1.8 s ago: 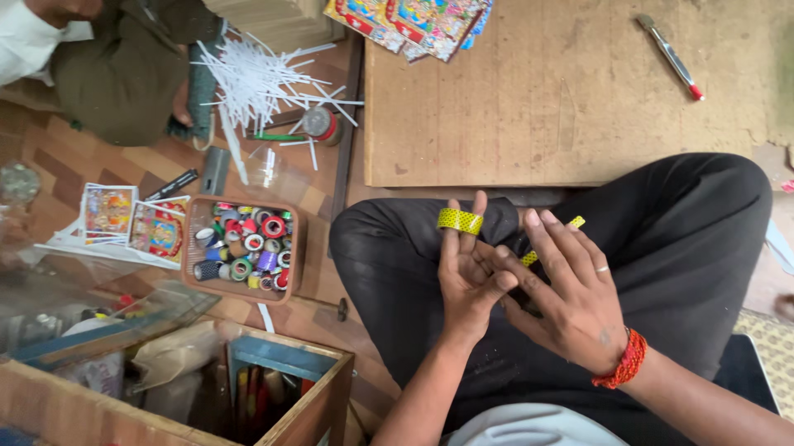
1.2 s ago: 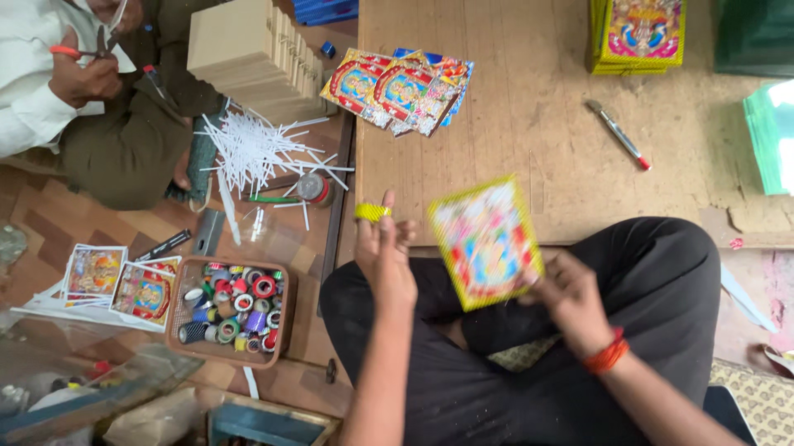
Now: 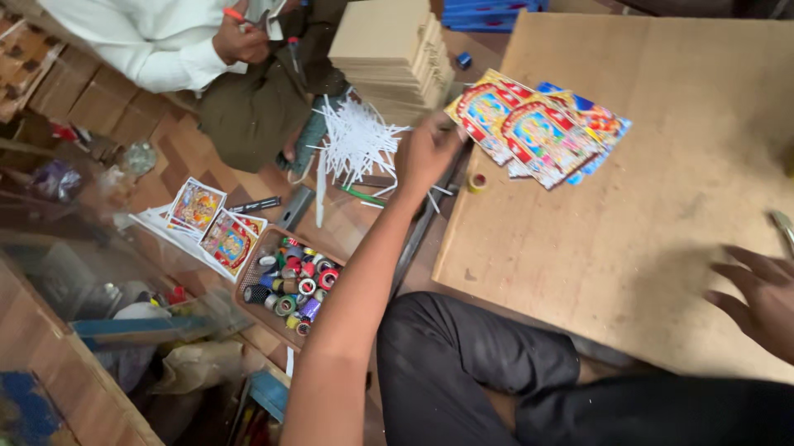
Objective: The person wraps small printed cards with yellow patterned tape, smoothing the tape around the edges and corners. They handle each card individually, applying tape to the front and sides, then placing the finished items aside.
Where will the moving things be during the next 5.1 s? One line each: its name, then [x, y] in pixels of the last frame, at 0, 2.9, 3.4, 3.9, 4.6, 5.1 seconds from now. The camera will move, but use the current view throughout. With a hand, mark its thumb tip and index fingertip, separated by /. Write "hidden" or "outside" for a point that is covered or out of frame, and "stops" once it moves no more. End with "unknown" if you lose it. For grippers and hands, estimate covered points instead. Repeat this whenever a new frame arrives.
printed deity picture card: [548, 140] [550, 126] [567, 58] [556, 283] [548, 286] [548, 287]
clear glass pane: hidden hidden hidden outside [547, 289] [548, 289]
left hand: [468, 128]/[449, 119] [512, 110]/[502, 110] [548, 52]/[547, 48] [627, 273]/[626, 262] [496, 326]/[495, 272] [491, 309]/[497, 290]

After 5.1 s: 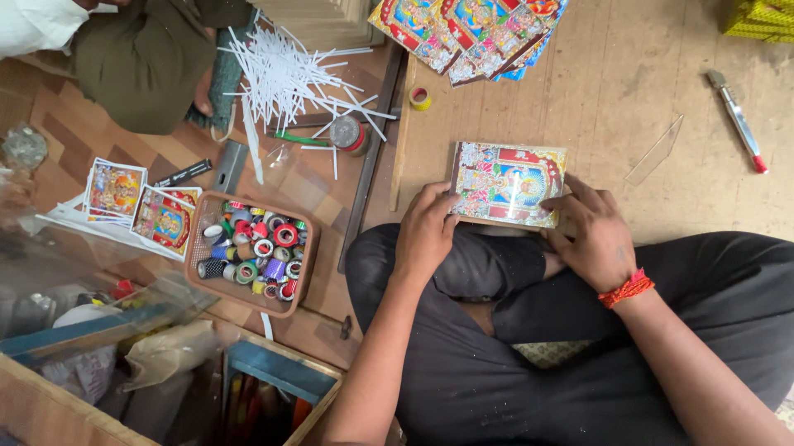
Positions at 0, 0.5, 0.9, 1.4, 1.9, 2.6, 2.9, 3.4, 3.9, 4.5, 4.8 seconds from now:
yellow patterned tape roll: [421, 98] [421, 98] [421, 98] [421, 98] [421, 98] [421, 98] [421, 98] [421, 98] [421, 98] [420, 99] [453, 107]
left hand: [457, 217]/[459, 196] [457, 219]/[455, 199] [456, 219]/[456, 202] [457, 218]/[456, 200] [456, 217]/[457, 195] [456, 223]/[469, 173] [464, 213]/[476, 173] [476, 211]/[484, 170] [476, 211]/[483, 171] [427, 123]/[417, 98] [454, 129]/[456, 121]
right hand: [551, 234]/[547, 203] [549, 228]/[548, 202] [553, 227]/[551, 215] [554, 229]/[545, 179] [554, 230]/[548, 188] [571, 215]/[565, 201] [564, 211]/[565, 205] [577, 208]/[574, 199] [574, 206]/[576, 197] [592, 209]/[586, 181] [589, 216]/[599, 190]

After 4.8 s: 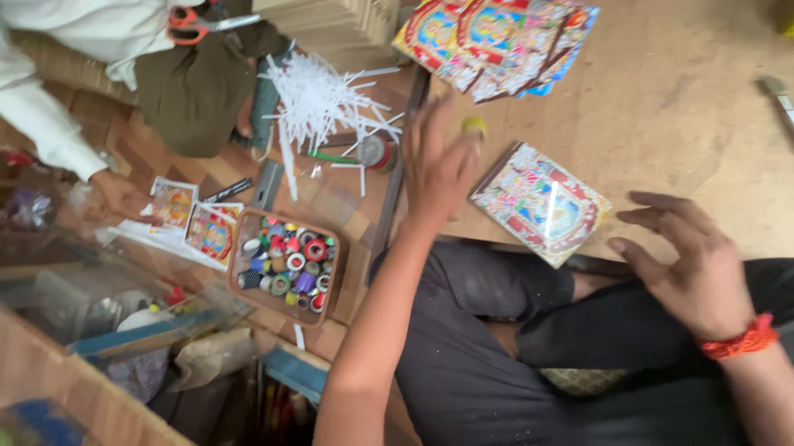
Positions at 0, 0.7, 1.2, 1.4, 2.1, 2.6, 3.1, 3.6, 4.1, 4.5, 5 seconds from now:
yellow patterned tape roll: [473, 129] [623, 341] [624, 352] [579, 336] [572, 302] [570, 299] [563, 302] [570, 297] [569, 298] [571, 300] [565, 274]
left hand: [473, 152]/[474, 145] [627, 407]/[602, 327] [608, 386]/[594, 360] [561, 339]/[546, 332] [467, 204]/[456, 206] [471, 201]/[460, 204] stops
right hand: [617, 243]/[627, 215] [653, 355]/[632, 308] [657, 355]/[632, 316] [606, 344]/[595, 311] [564, 314]/[568, 294] [563, 309]/[562, 280] [560, 314]/[555, 284] [565, 308]/[559, 277] [565, 308]/[558, 276] [567, 309]/[560, 277] [563, 302]/[560, 281]

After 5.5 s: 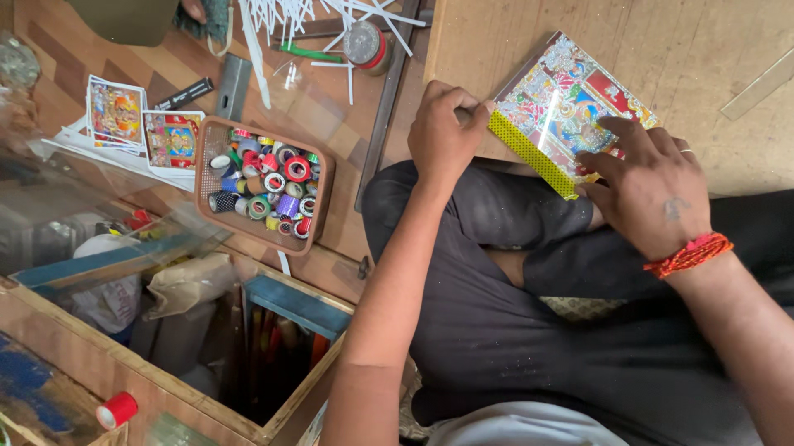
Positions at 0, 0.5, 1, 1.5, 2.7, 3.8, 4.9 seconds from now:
printed deity picture card: [571, 114] [568, 113] [571, 116] [564, 134] [562, 138] [562, 137] [562, 161]
left hand: [490, 106]/[473, 112] [579, 183]/[545, 101] [483, 103]/[459, 39] [495, 139]/[495, 113] [489, 168]/[517, 130] [486, 168]/[507, 136] [562, 134]/[558, 107]
right hand: [584, 191]/[581, 164] [591, 202]/[582, 163] [590, 199]/[583, 162] [591, 194]/[585, 171] [562, 201]/[565, 164] [565, 206]/[541, 126] [564, 188]/[554, 178]

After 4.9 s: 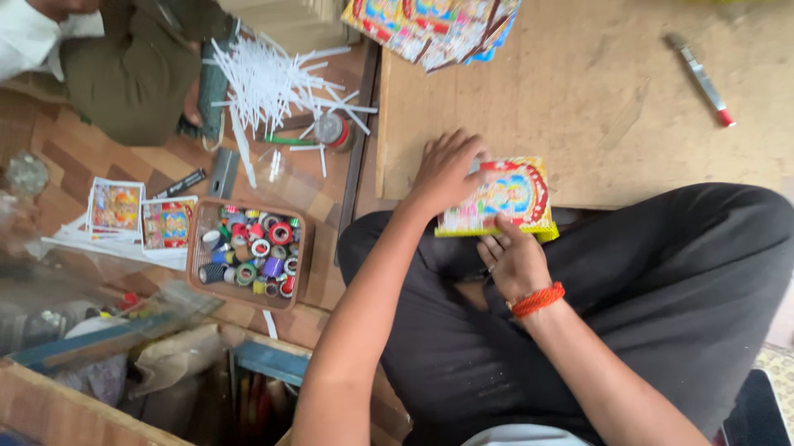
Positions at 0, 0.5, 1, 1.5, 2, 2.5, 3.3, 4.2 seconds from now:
yellow patterned tape roll: [550, 232] [550, 190] [539, 243] [511, 219] [477, 219] [498, 206] [478, 210] [472, 223]
printed deity picture card: [499, 198] [561, 235] [561, 289] [571, 256] [550, 249] [601, 251] [562, 243] [569, 270]
left hand: [489, 174]/[480, 154] [516, 197]/[516, 187] [520, 231]/[524, 236] [536, 233]/[510, 213] [535, 266]/[470, 189] [558, 244]/[490, 180] [539, 242]/[471, 184] [522, 260]/[474, 191]
right hand: [503, 218]/[496, 212] [575, 257]/[596, 245] [605, 331]/[627, 310] [587, 270]/[599, 254] [577, 263]/[582, 246] [559, 265]/[568, 231] [619, 260]/[606, 234] [651, 304]/[666, 266]

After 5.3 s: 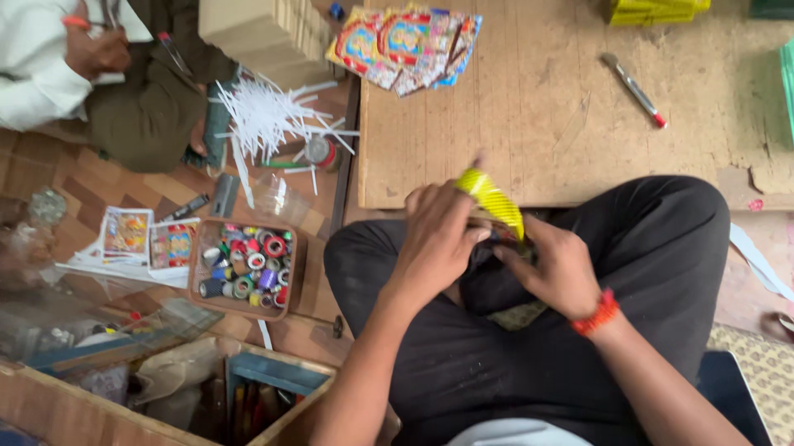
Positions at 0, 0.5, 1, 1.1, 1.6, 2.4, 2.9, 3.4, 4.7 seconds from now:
yellow patterned tape roll: [473, 182] [415, 163] [411, 176] [412, 175] [421, 174] [421, 166] [412, 170] [406, 196] [428, 202]
printed deity picture card: [499, 228] [481, 224] [483, 229] [484, 230] [483, 230] [484, 227] [474, 228] [478, 234] [479, 248]
left hand: [486, 230]/[474, 182] [436, 173]/[419, 139] [448, 186]/[415, 150] [449, 187]/[416, 151] [455, 186]/[423, 150] [451, 177]/[427, 142] [457, 193]/[413, 142] [457, 203]/[402, 168] [469, 232]/[440, 174]
right hand: [501, 254]/[509, 226] [494, 245]/[499, 228] [494, 245]/[497, 225] [495, 245]/[498, 225] [542, 198]/[531, 201] [497, 195]/[500, 176] [496, 224]/[488, 172] [492, 233]/[507, 181] [547, 132]/[584, 85]

